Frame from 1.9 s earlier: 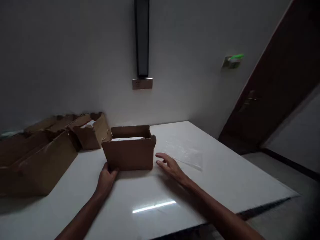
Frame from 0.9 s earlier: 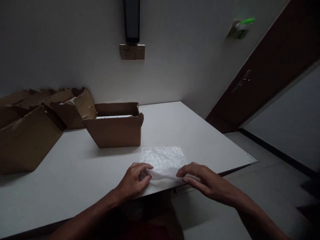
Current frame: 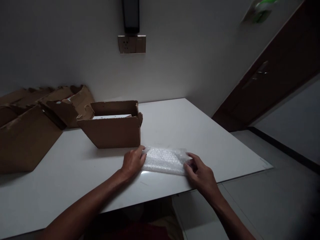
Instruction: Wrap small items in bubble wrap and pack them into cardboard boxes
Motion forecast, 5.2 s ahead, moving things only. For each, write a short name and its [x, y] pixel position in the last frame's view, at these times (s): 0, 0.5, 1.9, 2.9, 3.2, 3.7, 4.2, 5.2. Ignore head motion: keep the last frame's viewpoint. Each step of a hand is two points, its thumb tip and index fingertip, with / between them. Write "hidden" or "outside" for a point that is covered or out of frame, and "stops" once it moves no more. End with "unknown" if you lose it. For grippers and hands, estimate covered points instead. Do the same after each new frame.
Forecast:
wide bubble wrap sheet: [165, 161] [162, 161] [155, 170] [157, 166] [157, 161] [156, 159] [155, 158] [152, 163]
left hand: [143, 155]/[144, 150] [143, 155]/[142, 155] [147, 189]/[153, 185] [150, 177]/[151, 179] [153, 166]/[152, 170] [148, 160]/[150, 153] [147, 161]/[151, 154] [147, 163]/[149, 158]
right hand: [186, 164]/[185, 155] [179, 159]/[183, 162] [159, 157]/[155, 145] [151, 161]/[146, 151] [164, 151]/[158, 146] [163, 165]/[159, 156] [167, 175]/[159, 165] [162, 161]/[158, 157]

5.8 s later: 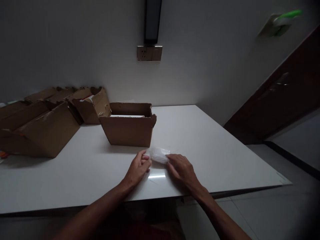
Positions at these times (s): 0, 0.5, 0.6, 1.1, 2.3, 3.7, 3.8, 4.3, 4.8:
open cardboard box with white carton: [129, 126] [129, 126] [129, 126] [129, 126] [131, 132] [133, 137] stops
wide bubble wrap sheet: [158, 155] [156, 171] [155, 170] [153, 168] [187, 138] [154, 124] stops
left hand: [151, 159]/[147, 151] [156, 171]/[153, 161] [154, 170]/[152, 162] [150, 168]/[145, 155] [120, 131]/[126, 133] [117, 147]/[129, 148] [118, 148]/[130, 149] [121, 148]/[131, 146] [121, 145]/[130, 144]
right hand: [169, 162]/[164, 157] [161, 174]/[156, 170] [162, 172]/[160, 164] [155, 172]/[152, 160] [190, 141]/[187, 140] [156, 119]/[159, 118] [154, 122]/[156, 121] [154, 123]/[155, 122] [153, 123]/[153, 123]

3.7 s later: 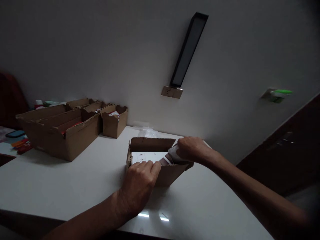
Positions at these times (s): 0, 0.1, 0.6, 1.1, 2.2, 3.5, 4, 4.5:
open cardboard box with white carton: [156, 162] [157, 162] [155, 163] [155, 162] [156, 160] [165, 173] [188, 166] [221, 145]
left hand: [148, 169]/[157, 172] [149, 170]/[158, 174] [151, 170]/[159, 171] [152, 168]/[159, 168] [149, 167]/[159, 161] [137, 176]/[135, 163] [162, 166]/[159, 156] [173, 182]/[178, 176]
right hand: [177, 150]/[179, 149] [175, 151]/[176, 151] [175, 152]/[175, 151] [173, 152]/[172, 152] [179, 146]/[179, 150] [186, 200]/[192, 170] [196, 182]/[209, 163] [218, 152]/[240, 152]

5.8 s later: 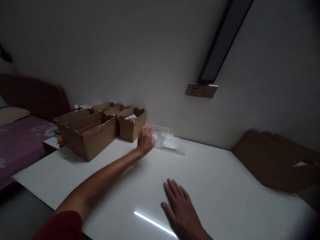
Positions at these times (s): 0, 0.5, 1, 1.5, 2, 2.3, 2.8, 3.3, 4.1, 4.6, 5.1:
open cardboard box with snack packets: [131, 125] [134, 129] [133, 160] [146, 159] [150, 157] [144, 156] [147, 158] [159, 157] [160, 158] [159, 159] [166, 163]
narrow bubble wrap strip: [170, 144] [170, 144] [170, 144] [170, 144] [182, 149] [179, 148] [201, 192] [204, 193] [207, 228] [207, 228] [200, 220]
left hand: [152, 138]/[154, 129] [133, 129]/[135, 125] [108, 174]/[95, 152] [133, 171]/[128, 158] [136, 170]/[131, 159] [134, 171]/[128, 160] [135, 172]/[131, 165] [142, 170]/[141, 158] [141, 168]/[139, 156] [143, 169]/[138, 159] [143, 172]/[139, 157]
right hand: [163, 202]/[164, 184] [163, 204]/[162, 184] [167, 208]/[166, 183] [169, 201]/[170, 172] [177, 161]/[174, 155] [178, 154]/[177, 145] [203, 218]/[196, 207] [206, 229]/[204, 211] outside/[223, 239] outside outside

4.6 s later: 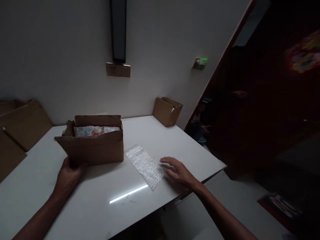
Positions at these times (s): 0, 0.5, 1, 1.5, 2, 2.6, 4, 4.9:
open cardboard box with snack packets: [94, 142] [95, 142] [95, 142] [95, 142] [95, 142] [95, 142] [95, 142] [83, 162]
narrow bubble wrap strip: [145, 166] [140, 163] [137, 171] [136, 172] [135, 181] [136, 191] [152, 190] [120, 166]
left hand: [85, 160]/[77, 154] [83, 163]/[73, 151] [129, 193]/[132, 177] [127, 185]/[130, 172] [126, 195]/[132, 183] [126, 203]/[131, 188] [82, 147]/[87, 136] [52, 205]/[76, 191]
right hand: [165, 169]/[159, 162] [151, 179]/[144, 176] [144, 189]/[137, 180] [148, 186]/[143, 175] [144, 187]/[138, 185] [143, 194]/[137, 190] [146, 190]/[145, 193] unknown

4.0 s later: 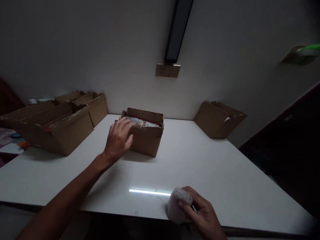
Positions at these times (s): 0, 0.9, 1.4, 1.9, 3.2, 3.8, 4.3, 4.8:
open cardboard box with snack packets: [142, 133] [133, 146] [125, 148] [117, 141] [163, 163] [248, 167] [255, 156] [260, 147]
narrow bubble wrap strip: [179, 204] [148, 163] [138, 150] [146, 158] [146, 158] hidden hidden hidden
left hand: [131, 135]/[135, 127] [112, 169]/[125, 167] [109, 174]/[122, 171] [111, 169]/[118, 161] [134, 171]/[132, 160] [165, 174]/[165, 160] [163, 176]/[168, 172] [163, 176]/[169, 173]

